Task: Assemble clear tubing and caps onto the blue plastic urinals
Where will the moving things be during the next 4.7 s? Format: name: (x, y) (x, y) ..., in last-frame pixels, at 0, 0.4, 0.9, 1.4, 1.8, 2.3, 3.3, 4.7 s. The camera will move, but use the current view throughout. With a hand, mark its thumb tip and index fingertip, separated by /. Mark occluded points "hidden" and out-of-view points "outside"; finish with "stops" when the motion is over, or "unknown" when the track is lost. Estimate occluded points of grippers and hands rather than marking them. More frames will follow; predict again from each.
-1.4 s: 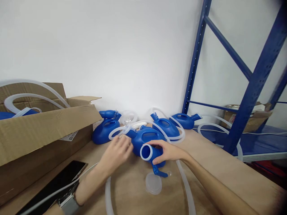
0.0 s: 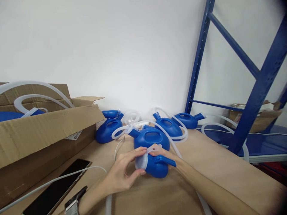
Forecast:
blue urinal receiver cup with handle: (156, 165) (152, 156) (147, 157) (144, 163) (143, 164) (142, 166) (142, 168) (142, 171)
translucent round cap: (141, 161) (136, 152) (134, 154) (132, 163) (131, 162) (129, 165) (132, 172) (134, 176)
left hand: (141, 169)/(145, 151) (139, 154)/(140, 143) (138, 153)/(138, 146) (140, 146)/(139, 151) (139, 147)/(140, 148) (135, 144)/(136, 152) (142, 153)/(137, 162) (142, 158)/(136, 164)
right hand: (148, 151)/(145, 154) (152, 132)/(141, 139) (143, 147)/(142, 146) (141, 153)/(140, 152) (140, 154)/(140, 154) (139, 155)/(138, 153) (142, 158)/(146, 158) (145, 165)/(145, 160)

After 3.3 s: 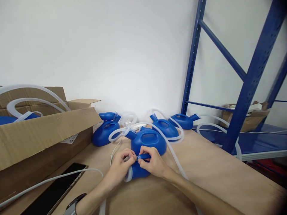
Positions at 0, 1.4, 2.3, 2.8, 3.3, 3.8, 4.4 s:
blue urinal receiver cup with handle: (139, 170) (139, 173) (148, 157) (154, 162) (155, 157) (152, 158) (151, 128)
translucent round cap: (128, 174) (129, 178) (136, 158) (144, 164) (143, 156) (139, 158) (155, 117)
clear corrugated tubing: (103, 208) (103, 208) (103, 208) (110, 188) (117, 171) (117, 173) (117, 186)
left hand: (139, 154)/(134, 164) (138, 160)/(133, 166) (137, 155)/(137, 148) unknown
right hand: (139, 160)/(142, 159) (141, 166)/(141, 162) (145, 144)/(148, 148) (146, 147)/(150, 150) (149, 139)/(153, 147) (146, 142)/(150, 148) (157, 129)/(157, 127)

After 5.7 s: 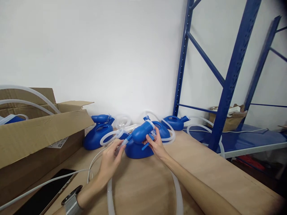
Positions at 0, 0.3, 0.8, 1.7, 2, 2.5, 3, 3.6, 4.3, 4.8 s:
blue urinal receiver cup with handle: (142, 133) (140, 134) (139, 135) (158, 121) (159, 123) (157, 125) (147, 132) (142, 139) stops
translucent round cap: (151, 124) (150, 126) (149, 127) (169, 119) (170, 121) (165, 121) (153, 122) (147, 126) stops
clear corrugated tubing: (110, 192) (109, 193) (109, 195) (117, 192) (126, 178) (126, 179) (127, 186) (127, 190) (133, 193) (133, 193)
left hand: (125, 145)/(126, 142) (124, 146)/(125, 142) (124, 146)/(127, 140) (130, 150)/(126, 136) (130, 148)/(125, 148) (132, 150)/(132, 154) (134, 151)/(135, 151) (133, 149)/(134, 153) (136, 154)/(136, 161) (136, 156)/(136, 166)
right hand: (146, 135)/(151, 125) (144, 137)/(150, 126) (143, 139)/(148, 126) (160, 124)/(166, 116) (163, 124)/(167, 119) (161, 126)/(164, 120) (152, 132)/(153, 122) (148, 137)/(148, 125) (151, 136)/(151, 125) (151, 137)/(151, 126)

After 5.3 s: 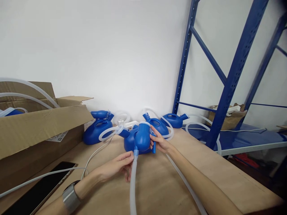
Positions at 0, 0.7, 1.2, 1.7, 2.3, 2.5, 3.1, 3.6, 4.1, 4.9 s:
blue urinal receiver cup with handle: (143, 137) (142, 138) (142, 138) (142, 139) (140, 140) (140, 139) (137, 140) (140, 135) (139, 137) (138, 137)
clear corrugated tubing: (133, 190) (131, 192) (131, 192) (131, 192) (129, 193) (126, 191) (115, 188) (118, 182) (118, 186) (117, 187)
left hand: (136, 155)/(134, 164) (135, 153)/(130, 165) (134, 152)/(130, 163) (134, 151)/(129, 163) (132, 152)/(128, 163) (131, 152)/(127, 162) (126, 154)/(126, 158) (127, 149)/(126, 157) (127, 153)/(125, 159) (126, 153)/(124, 161)
right hand: (149, 134)/(146, 124) (148, 135)/(147, 125) (147, 136)/(146, 125) (147, 136)/(146, 125) (144, 138)/(143, 125) (143, 137)/(143, 125) (138, 138)/(142, 125) (141, 132)/(145, 124) (140, 134)/(143, 124) (140, 135)/(142, 124)

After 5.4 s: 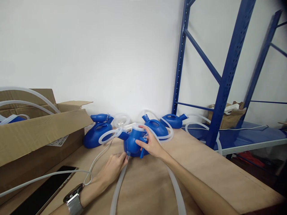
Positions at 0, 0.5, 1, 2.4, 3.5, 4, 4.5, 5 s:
blue urinal receiver cup with handle: (135, 142) (133, 143) (136, 143) hidden (125, 123) (124, 131) (126, 129) (119, 130)
translucent round cap: (139, 128) (137, 131) (140, 130) hidden (146, 121) (139, 134) (142, 131) (140, 131)
clear corrugated tubing: (117, 191) (113, 193) (113, 190) hidden (109, 157) (112, 165) (114, 163) (114, 161)
left hand: (125, 156)/(125, 163) (125, 160)/(125, 162) (125, 155)/(125, 161) (124, 151)/(119, 137) (103, 140)/(103, 139) (108, 144)/(103, 137) (107, 144)/(100, 138) (105, 143)/(99, 138)

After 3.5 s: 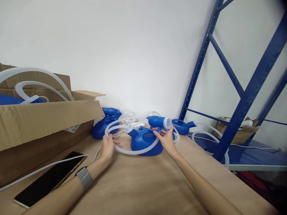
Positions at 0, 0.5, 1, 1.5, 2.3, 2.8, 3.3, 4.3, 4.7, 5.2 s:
blue plastic urinal jug: (146, 143) (146, 143) (146, 143) (146, 143) (145, 143) (154, 146) (167, 147) (192, 147) stops
blue urinal receiver cup with handle: (158, 122) (152, 130) (154, 128) (153, 129) (150, 126) (162, 127) (179, 127) (195, 128) stops
translucent round cap: (168, 123) (157, 135) (161, 132) (162, 132) (154, 132) (168, 135) hidden hidden (190, 131) (190, 131)
clear corrugated tubing: (130, 152) (131, 161) (131, 159) (131, 157) (133, 161) (137, 156) (166, 148) (195, 139) stops
blue plastic urinal with tube and cup: (165, 133) (165, 133) (165, 133) (165, 133) (165, 133) (165, 133) (165, 133) (165, 133) (156, 129) (146, 139)
left hand: (111, 134)/(111, 132) (116, 138)/(111, 131) (115, 138)/(108, 131) (113, 137)/(107, 131) (115, 137)/(110, 131) (110, 135)/(106, 132) (115, 136)/(110, 132) (119, 139)/(116, 133) (120, 140)/(117, 133) (122, 140)/(123, 133)
right hand: (153, 131)/(166, 119) (151, 140)/(161, 129) (150, 141)/(156, 128) (151, 139)/(155, 123) (148, 137)/(152, 118) (160, 139)/(166, 118) unknown

